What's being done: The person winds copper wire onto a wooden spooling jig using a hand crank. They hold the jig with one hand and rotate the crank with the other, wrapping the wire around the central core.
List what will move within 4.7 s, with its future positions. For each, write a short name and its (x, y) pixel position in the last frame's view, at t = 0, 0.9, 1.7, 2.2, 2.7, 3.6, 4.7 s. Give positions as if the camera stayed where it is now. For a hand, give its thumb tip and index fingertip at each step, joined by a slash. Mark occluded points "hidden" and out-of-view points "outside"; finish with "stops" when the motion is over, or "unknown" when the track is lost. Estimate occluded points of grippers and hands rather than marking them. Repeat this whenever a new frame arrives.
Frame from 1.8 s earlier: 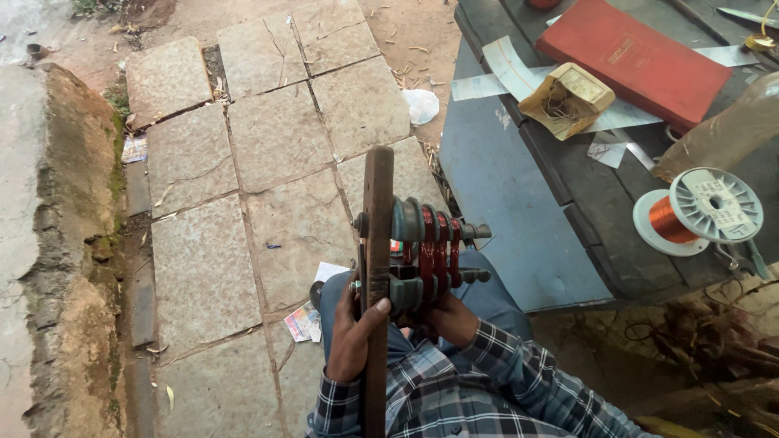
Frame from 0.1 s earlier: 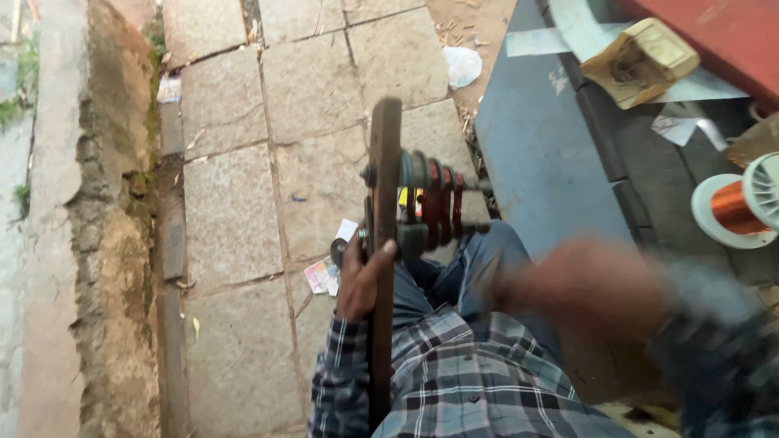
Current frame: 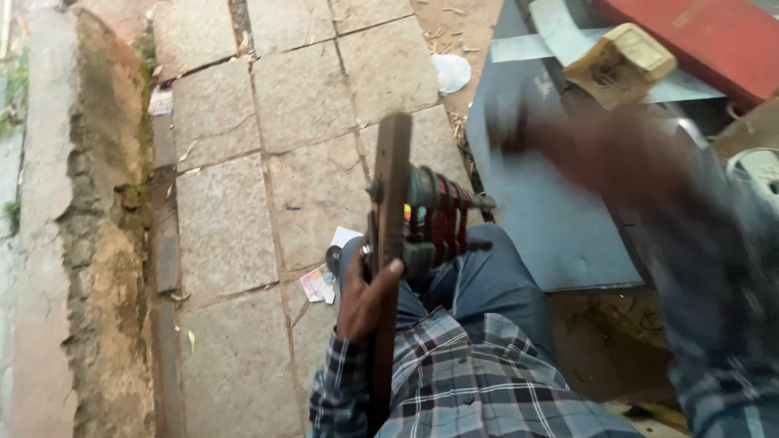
wooden winding jig with copper coils: (402, 237) (424, 230) (421, 234) (398, 233) (385, 229) (444, 243) (388, 229)
small brown wire-guiding rag: (504, 129) hidden (449, 7) (489, 141) (457, 306) (481, 70) (459, 315)
left hand: (397, 262)/(388, 233) (416, 279)/(396, 226) (411, 284)/(390, 229) (398, 266)/(378, 223) (386, 261)/(367, 225) (432, 294)/(410, 240) (388, 264)/(370, 224)
right hand: (532, 154)/(534, 156) (425, 148)/(412, 144) (485, 138)/(470, 134) (518, 140)/(502, 121) (507, 301)/(489, 300) (498, 64)/(477, 67) (503, 328)/(473, 336)

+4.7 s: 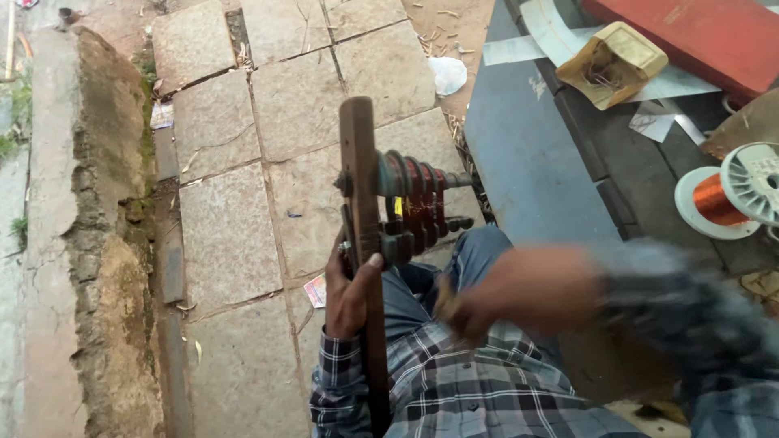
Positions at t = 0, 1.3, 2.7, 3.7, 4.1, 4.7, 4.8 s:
wooden winding jig with copper coils: (377, 225) (385, 225) (392, 236) (397, 236) (428, 246) (418, 238) (399, 233)
small brown wire-guiding rag: (450, 309) (458, 318) (477, 214) (424, 364) hidden hidden hidden
left hand: (377, 260)/(360, 221) (385, 262)/(367, 226) (388, 274)/(368, 230) (393, 276)/(372, 236) (418, 301)/(396, 244) (407, 290)/(384, 239) (393, 279)/(374, 234)
right hand: (494, 320)/(465, 329) (486, 328)/(447, 330) (509, 203)/(482, 213) (458, 354)/(445, 370) (430, 174)/(416, 176) (427, 209)/(410, 213) (439, 334)/(425, 343)

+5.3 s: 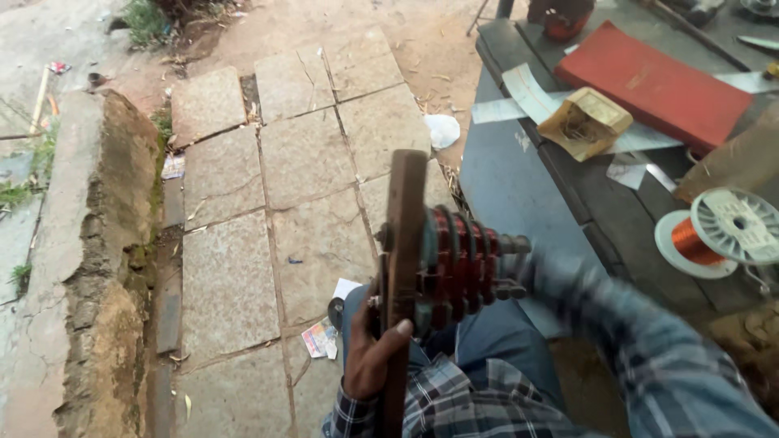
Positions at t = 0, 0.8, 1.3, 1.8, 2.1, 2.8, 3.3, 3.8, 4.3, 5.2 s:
wooden winding jig with copper coils: (416, 274) (386, 267) (390, 264) (403, 267) (393, 276) (415, 277) (404, 273) (400, 272) (397, 267) (432, 280)
small brown wire-guiding rag: hidden (450, 404) (453, 331) (456, 267) (458, 231) (438, 127) (457, 188) (463, 295) (459, 382) (440, 142)
left hand: (405, 322)/(386, 272) (384, 301)/(370, 273) (384, 311)/(368, 265) (393, 317)/(374, 268) (392, 312)/(374, 270) (407, 320)/(388, 273) (399, 314)/(380, 268) (399, 310)/(381, 268) (396, 307)/(380, 269) (423, 328)/(404, 276)
right hand: (423, 273)/(419, 275) (474, 394)/(458, 416) (416, 359)/(416, 357) (422, 277)/(406, 283) (499, 203)/(478, 209) (455, 138)/(435, 137) (507, 184)/(474, 194) (501, 273)/(489, 279) (491, 397)/(478, 419) (449, 178)/(430, 183)

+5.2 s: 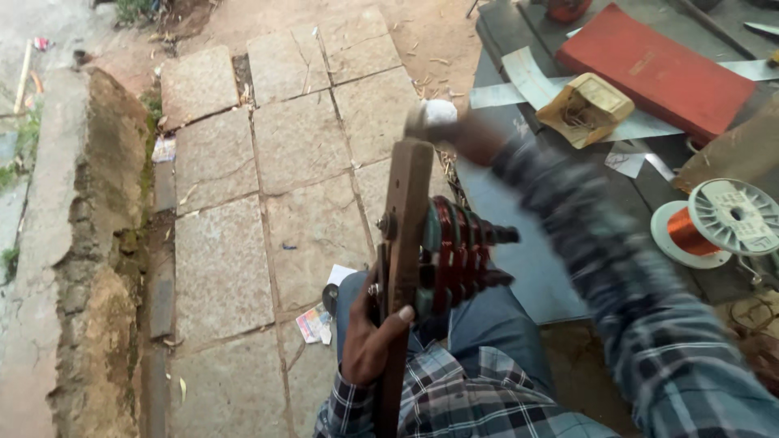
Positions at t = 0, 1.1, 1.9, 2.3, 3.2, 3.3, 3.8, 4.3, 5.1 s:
wooden winding jig with copper coils: (415, 265) (393, 261) (430, 274) (385, 255) (425, 278) (425, 280) (409, 285) (408, 285) (354, 261)
small brown wire-guiding rag: (422, 125) (467, 237) (449, 128) (454, 341) (444, 131) (441, 136) (426, 159) (443, 194) (520, 426)
left hand: (406, 313)/(388, 262) (390, 298)/(373, 255) (418, 317)/(404, 267) (381, 288)/(366, 258) (411, 324)/(397, 270) (409, 326)/(396, 272) (397, 329)/(381, 278) (401, 323)/(387, 277) (348, 292)/(333, 261)
right hand: (432, 162)/(413, 167) (490, 239)/(470, 249) (474, 139)/(456, 141) (487, 356)/(465, 359) (462, 157)/(452, 158) (425, 254)/(415, 256) (443, 183)/(434, 181) (465, 212)/(448, 214) outside/(575, 419)

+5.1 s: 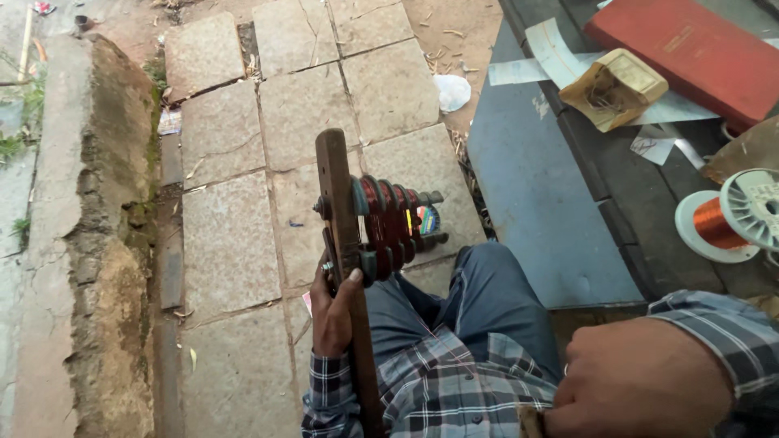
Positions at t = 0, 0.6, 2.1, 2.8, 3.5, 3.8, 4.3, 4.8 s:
wooden winding jig with copper coils: (363, 243) (404, 259) (390, 254) (380, 257) (415, 261) (418, 265) (423, 266) (401, 252)
small brown wire-guiding rag: (531, 422) hidden (448, 369) (447, 303) (462, 108) (438, 111) (461, 66) (462, 274)
left hand: (356, 276)/(342, 243) (392, 315)/(377, 257) (389, 297)/(374, 256) (384, 298)/(367, 256) (408, 307)/(390, 256) (411, 311)/(393, 257) (414, 314)/(399, 258) (399, 293)/(379, 247)
right hand: outside/(590, 419) (405, 208)/(395, 205) (479, 371)/(466, 383) (489, 310)/(468, 318) (470, 119)/(461, 120) (446, 122)/(437, 130) (471, 85)/(458, 86) (478, 299)/(464, 294)

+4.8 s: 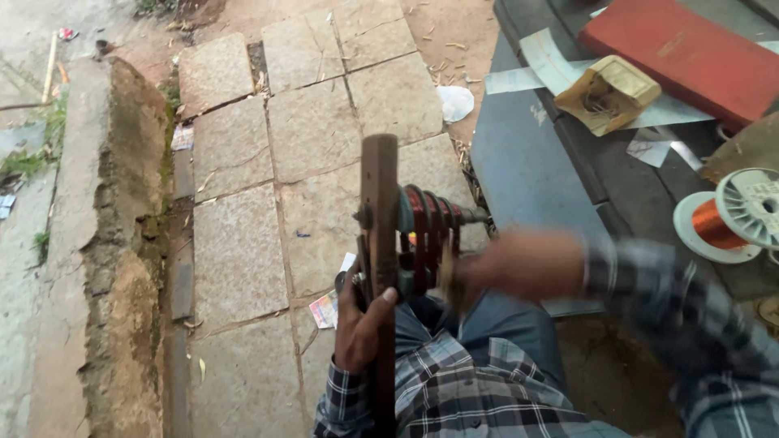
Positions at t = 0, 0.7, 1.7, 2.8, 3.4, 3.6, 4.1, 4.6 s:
wooden winding jig with copper coils: (393, 255) (416, 265) (383, 254) (395, 257) (420, 261) (386, 254) (410, 263) (439, 272)
small brown wire-guiding rag: (453, 275) (419, 114) (451, 356) hidden hidden (441, 391) hidden hidden
left hand: (391, 294)/(373, 251) (402, 308)/(385, 258) (383, 294)/(366, 253) (392, 306)/(379, 253) (408, 314)/(393, 261) (387, 294)/(370, 255) (404, 303)/(391, 259) (426, 324)/(410, 268)
right hand: (469, 299)/(456, 295) (428, 139)/(426, 139) (490, 334)/(468, 336) (421, 330)/(413, 335) (419, 258)/(422, 252) (471, 374)/(462, 373) (427, 356)/(418, 355) (457, 172)/(444, 172)

